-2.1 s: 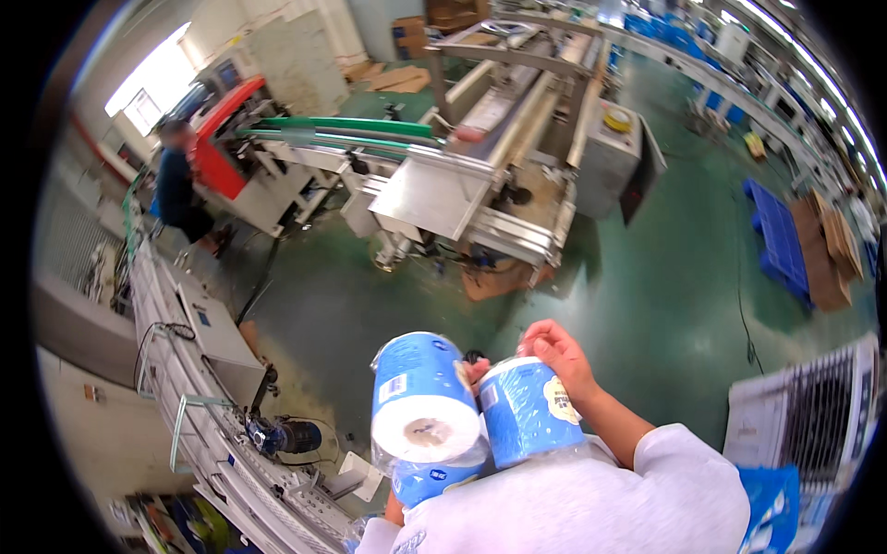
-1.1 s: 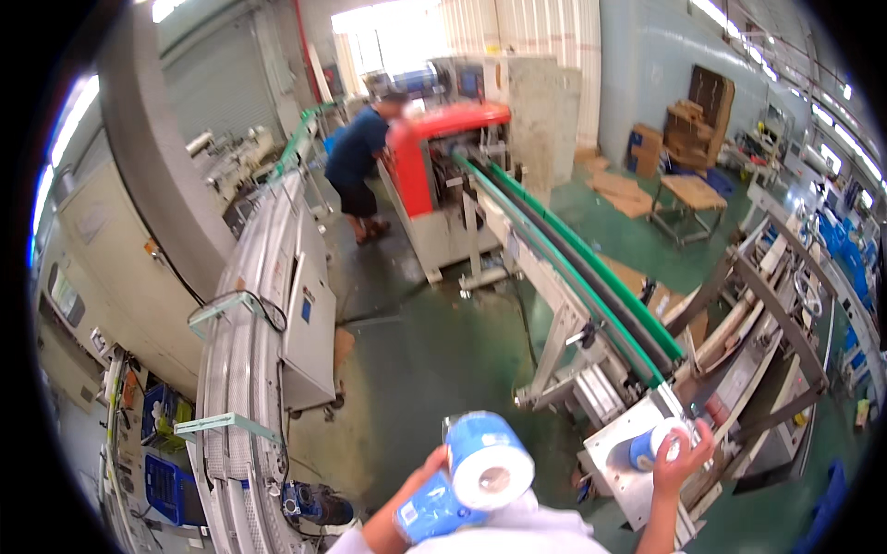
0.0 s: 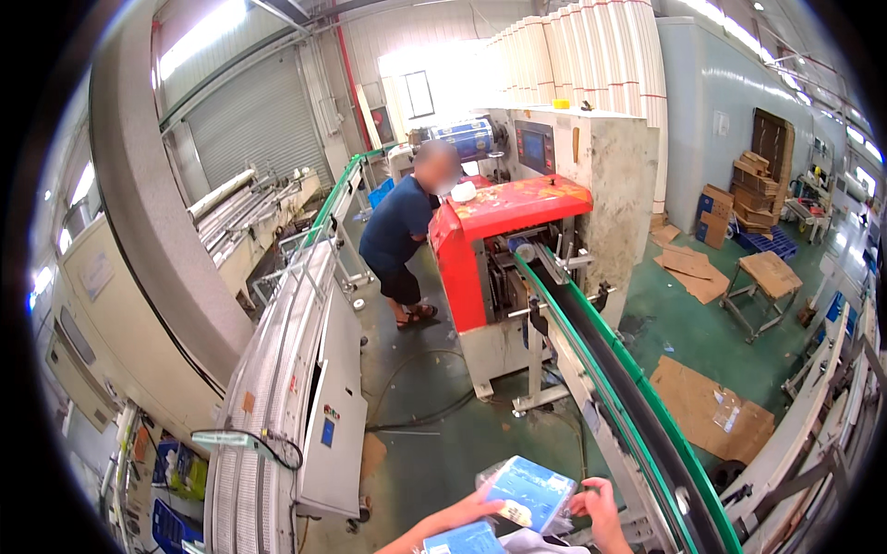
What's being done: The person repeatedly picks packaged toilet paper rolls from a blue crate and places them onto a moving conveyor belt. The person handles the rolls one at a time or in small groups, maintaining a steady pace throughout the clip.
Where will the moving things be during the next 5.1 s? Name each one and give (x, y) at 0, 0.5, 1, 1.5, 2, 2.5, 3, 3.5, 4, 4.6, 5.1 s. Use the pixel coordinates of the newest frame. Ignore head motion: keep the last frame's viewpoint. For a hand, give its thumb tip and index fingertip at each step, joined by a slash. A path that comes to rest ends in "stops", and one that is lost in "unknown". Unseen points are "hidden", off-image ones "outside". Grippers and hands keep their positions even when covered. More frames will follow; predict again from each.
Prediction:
blue-wrapped toilet paper roll: (528, 496) (605, 375) (624, 382) (654, 372) hidden hidden hidden hidden hidden hidden hidden
blue-wrapped toilet paper roll: (462, 542) (497, 470) (503, 381) (519, 366) (532, 333) (539, 323) (551, 322) (613, 372) (637, 423) outside hidden
left hand: (506, 503)/(505, 475) (545, 409)/(546, 403) (546, 336)/(563, 357) (557, 322)/(570, 344) (520, 298)/(539, 310) (530, 304)/(517, 299) (542, 309)/(524, 295) (541, 342)/(539, 324) (551, 359)/(559, 361) (611, 480)/(618, 485) (659, 512)/(652, 528)
right hand: (590, 493)/(586, 485) (635, 401)/(640, 393) (644, 399)/(642, 401) (541, 341)/(553, 330) (559, 326)/(559, 328) (544, 314)/(562, 316) (548, 314)/(567, 315) (617, 360)/(626, 361) (639, 425)/(653, 430) unknown

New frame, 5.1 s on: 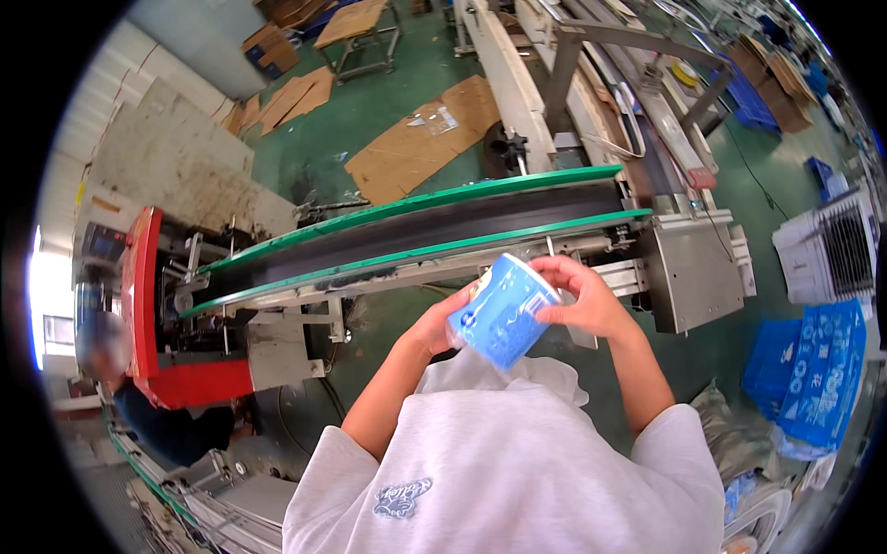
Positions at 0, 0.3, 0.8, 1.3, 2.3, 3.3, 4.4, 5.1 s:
blue-wrapped toilet paper roll: (504, 312) (455, 348) (433, 334) (421, 220) (631, 130) hidden hidden hidden
left hand: (467, 288)/(493, 285) (420, 330)/(459, 309) (376, 319)/(413, 314) (358, 336)/(375, 327) (455, 339)/(454, 344) (683, 334)/(679, 338) (825, 327)/(822, 328) (857, 327)/(855, 328)
right hand: (539, 322)/(531, 269) (486, 355)/(470, 303) (430, 332)/(416, 291) (406, 217)/(419, 207) (565, 438)/(570, 435) (725, 404)/(724, 402) (838, 387)/(835, 388) (847, 361)/(847, 372)

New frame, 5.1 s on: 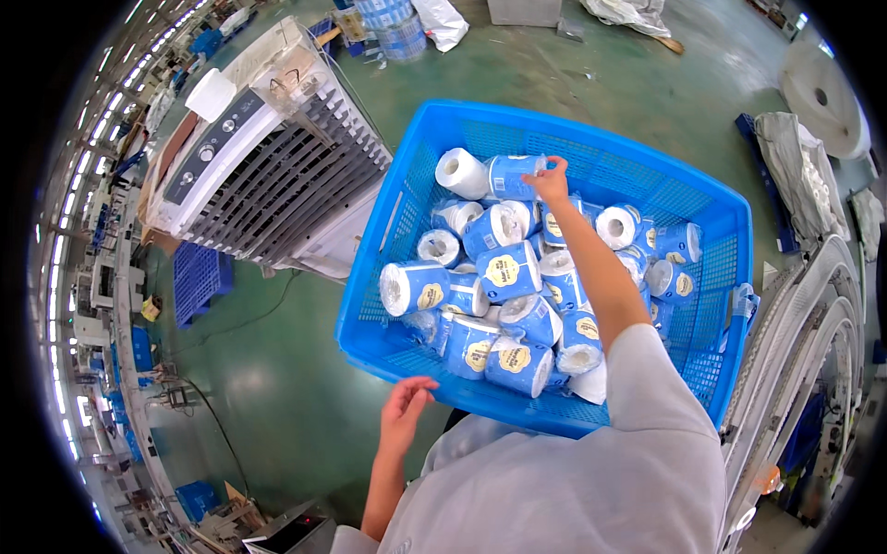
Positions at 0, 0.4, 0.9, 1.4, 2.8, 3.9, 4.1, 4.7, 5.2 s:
blue-wrapped toilet paper roll: (516, 177) (394, 284) (369, 319) (446, 341) outside hidden hidden hidden hidden
blue-wrapped toilet paper roll: hidden hidden (641, 386) (624, 386) outside outside outside outside outside
left hand: (423, 393)/(427, 380) (353, 299)/(394, 283) (349, 314)/(388, 302) (398, 323)/(439, 312) outside outside outside outside outside
right hand: (522, 177)/(548, 162) (440, 318)/(430, 269) (661, 359)/(669, 361) (630, 382)/(640, 373) outside outside outside outside outside

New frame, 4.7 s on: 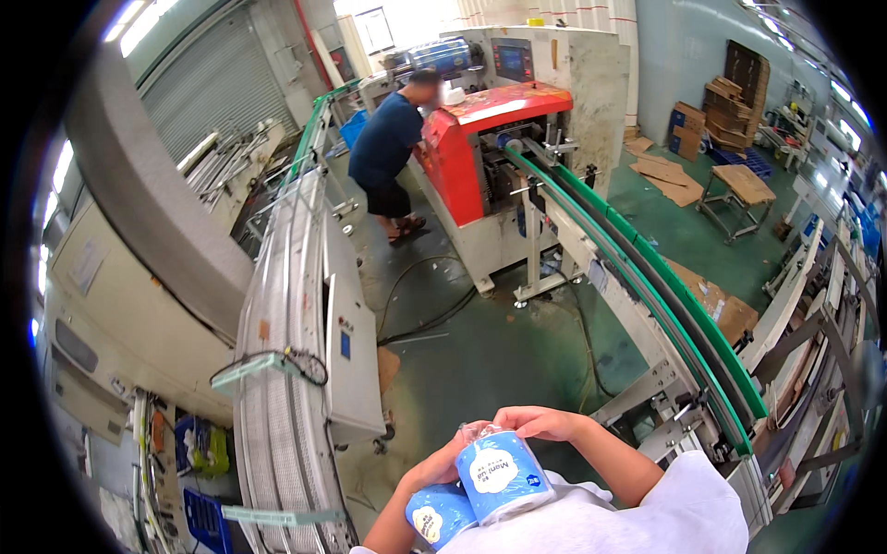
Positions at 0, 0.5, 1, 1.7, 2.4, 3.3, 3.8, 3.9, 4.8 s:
blue-wrapped toilet paper roll: (502, 475) (520, 246) (579, 187) (573, 152) hidden hidden hidden hidden hidden
blue-wrapped toilet paper roll: (441, 515) (413, 342) (442, 231) (471, 177) (473, 180) (463, 180) stops
left hand: (459, 422)/(489, 423) (437, 284)/(456, 293) (452, 211)/(466, 225) (463, 158)/(482, 162) (472, 161)/(480, 172) (467, 167)/(476, 179) (456, 148)/(476, 161) (458, 148)/(477, 161) (464, 156)/(477, 166)
right hand: (517, 436)/(496, 432) (566, 275)/(557, 273) (608, 215)/(610, 218) (496, 165)/(500, 162) (491, 155)/(484, 164) (479, 150)/(473, 159) (471, 149)/(468, 160) stops

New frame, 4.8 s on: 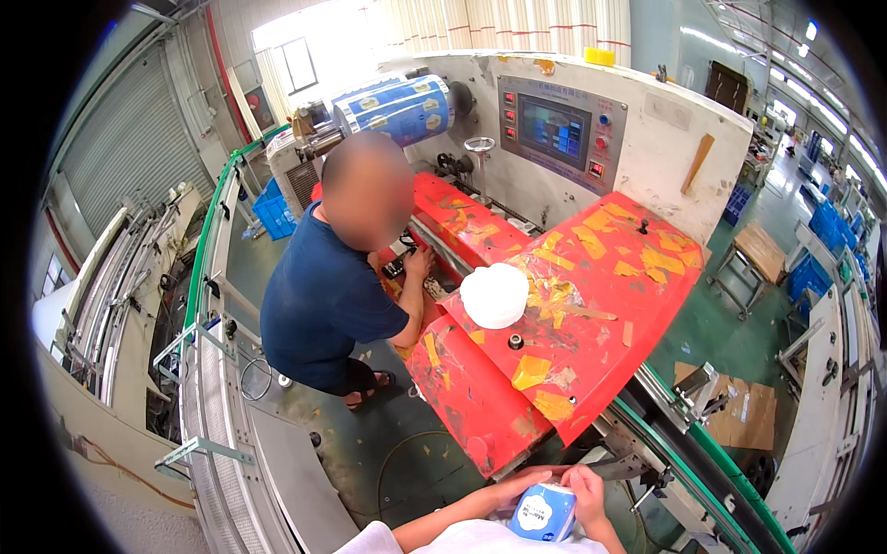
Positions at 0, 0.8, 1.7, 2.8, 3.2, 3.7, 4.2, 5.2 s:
blue-wrapped toilet paper roll: (543, 512) (546, 491) (575, 482) (575, 501) (567, 510) (574, 514) (579, 514) (557, 518)
left hand: (549, 473)/(570, 473) (531, 450)/(550, 463) (550, 461)/(557, 452) (555, 462)/(578, 474) (552, 469)/(572, 484) (562, 477)/(580, 491) (567, 479)/(585, 492) (544, 484)/(563, 494)
right hand: (574, 475)/(565, 487) (599, 493)/(590, 500) (596, 500)/(591, 498) (630, 477)/(622, 471) (605, 475)/(589, 473) (605, 473)/(585, 479) (605, 473)/(586, 478) (563, 213)/(569, 182)

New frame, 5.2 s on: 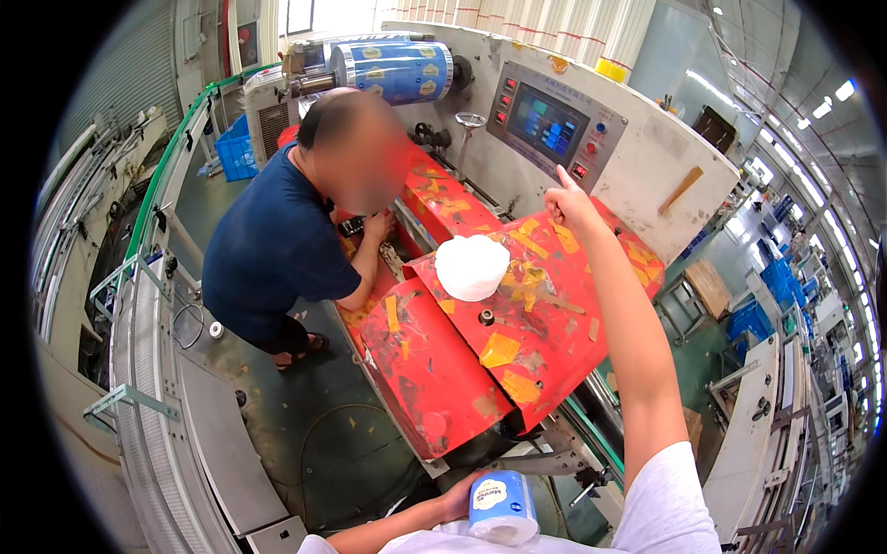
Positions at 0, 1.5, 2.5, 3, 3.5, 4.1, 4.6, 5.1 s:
blue-wrapped toilet paper roll: (502, 507) (506, 510) (631, 463) (632, 459) (633, 465) hidden hidden hidden
left hand: (489, 471)/(508, 482) (502, 473)/(517, 485) (499, 464)/(512, 480) (497, 474)/(509, 485) (493, 480)/(501, 487) (478, 485)/(478, 495) (454, 501)/(465, 496) (463, 506)/(476, 501)
right hand: (552, 202)/(561, 175) (534, 489)/(514, 477) (654, 476)/(649, 459) (649, 464)/(645, 459) (643, 479)/(648, 481) (564, 229)/(583, 198) (561, 237)/(565, 216) (588, 490)/(551, 480)

